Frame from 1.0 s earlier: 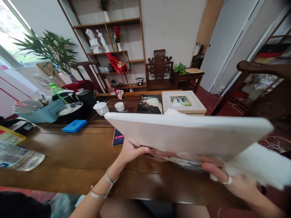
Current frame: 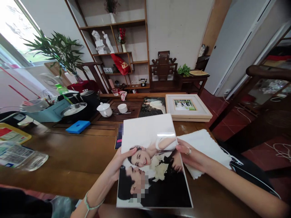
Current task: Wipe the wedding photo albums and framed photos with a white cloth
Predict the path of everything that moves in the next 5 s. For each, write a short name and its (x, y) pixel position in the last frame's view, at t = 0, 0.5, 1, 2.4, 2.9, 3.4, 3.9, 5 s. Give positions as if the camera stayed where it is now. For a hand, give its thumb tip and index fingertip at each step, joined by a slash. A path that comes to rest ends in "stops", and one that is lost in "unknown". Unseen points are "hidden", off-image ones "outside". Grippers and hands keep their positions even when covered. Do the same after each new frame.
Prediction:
white wedding portrait panel: (151, 154) (139, 141) (131, 134) hidden (149, 109) (152, 109) (144, 113) (153, 109)
dark wedding photo panel: (153, 107) (153, 107) (153, 107) (146, 93) (156, 81) (159, 92) (159, 100) hidden
left hand: (140, 149)/(139, 145) (84, 170)/(123, 142) unknown
right hand: (176, 147)/(167, 137) (153, 132)/(154, 129) (149, 126)/(149, 127) (154, 97)/(147, 93) (174, 91)/(162, 84) (178, 101)/(166, 94) (175, 108)/(162, 105) (206, 164)/(190, 147)

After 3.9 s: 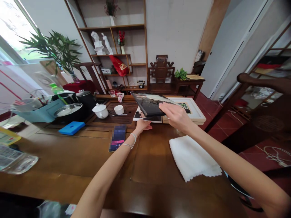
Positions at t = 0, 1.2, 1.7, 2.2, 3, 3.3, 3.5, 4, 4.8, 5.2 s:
white wedding portrait panel: (140, 116) (148, 112) stops
dark wedding photo panel: (154, 104) hidden hidden (161, 152) stops
white cloth: (193, 156) (194, 152) (210, 151) (193, 151) (195, 150) (220, 138) (186, 143) (187, 145) (184, 138) (191, 173)
right hand: (169, 112)/(157, 108) (198, 167)/(183, 150) (207, 141)/(202, 141) (194, 146)/(185, 145) (199, 141)/(188, 141) (210, 148)/(202, 137) (191, 152)/(182, 143) (191, 155)/(178, 142) (180, 148)/(170, 134) (197, 193)/(172, 168)

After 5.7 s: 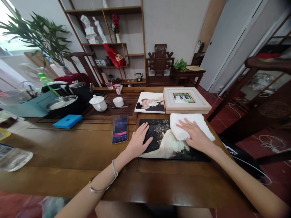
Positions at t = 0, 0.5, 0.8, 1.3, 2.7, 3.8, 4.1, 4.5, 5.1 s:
white cloth: (191, 127) (185, 127) (175, 154) (185, 131) (200, 145) (169, 146) (178, 128) (156, 121) (172, 142)
left hand: (152, 138)/(151, 126) (151, 137)/(150, 127) (149, 136)/(150, 127) (146, 133)/(150, 127) stops
right hand: (189, 139)/(177, 126) (182, 137)/(170, 125) (179, 172)/(157, 153) (179, 143)/(170, 128) (195, 159)/(182, 139) (163, 160)/(151, 143) (172, 136)/(164, 125) (152, 127)/(144, 120) (169, 158)/(155, 143)

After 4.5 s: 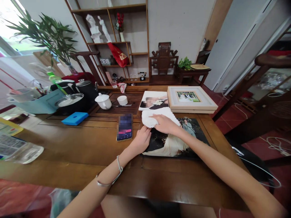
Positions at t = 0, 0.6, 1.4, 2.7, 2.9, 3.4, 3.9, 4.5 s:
white cloth: (161, 119) (176, 141) (192, 124) (185, 128) (185, 125) (190, 123) (184, 146) (201, 159)
right hand: (156, 125)/(148, 118) (173, 156)/(159, 141) (189, 135)/(177, 123) (193, 141)/(174, 133) (179, 134)/(170, 123) (186, 131)/(176, 122) (185, 165)/(166, 148) (200, 177)/(180, 156)

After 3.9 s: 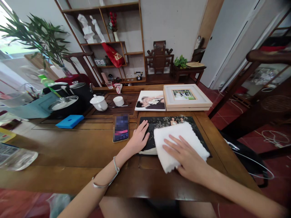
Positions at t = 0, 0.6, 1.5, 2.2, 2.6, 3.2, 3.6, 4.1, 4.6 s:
white cloth: (180, 144) (197, 156) (202, 150) (193, 132) (191, 137) (184, 145) (178, 134) (170, 122) (168, 143)
right hand: (181, 163)/(162, 147) (196, 174)/(176, 154) (203, 168)/(182, 150) (189, 144)/(176, 131) (188, 151)/(174, 136) (182, 164)/(166, 146) (173, 147)/(162, 134) (166, 132)/(157, 123) (157, 157)/(151, 146)

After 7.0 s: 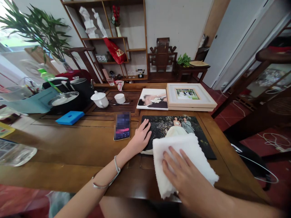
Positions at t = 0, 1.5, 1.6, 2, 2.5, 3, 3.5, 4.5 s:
white cloth: (182, 162) (191, 153) (194, 165) (186, 122) (200, 162) (190, 123) (193, 135) (195, 123)
right hand: (175, 184)/(160, 163) (183, 173)/(170, 154) (183, 183)/(171, 161) (182, 133)/(170, 119) (203, 187)/(176, 160) (187, 136)/(174, 123) (192, 150)/(175, 133) (190, 133)/(179, 121)

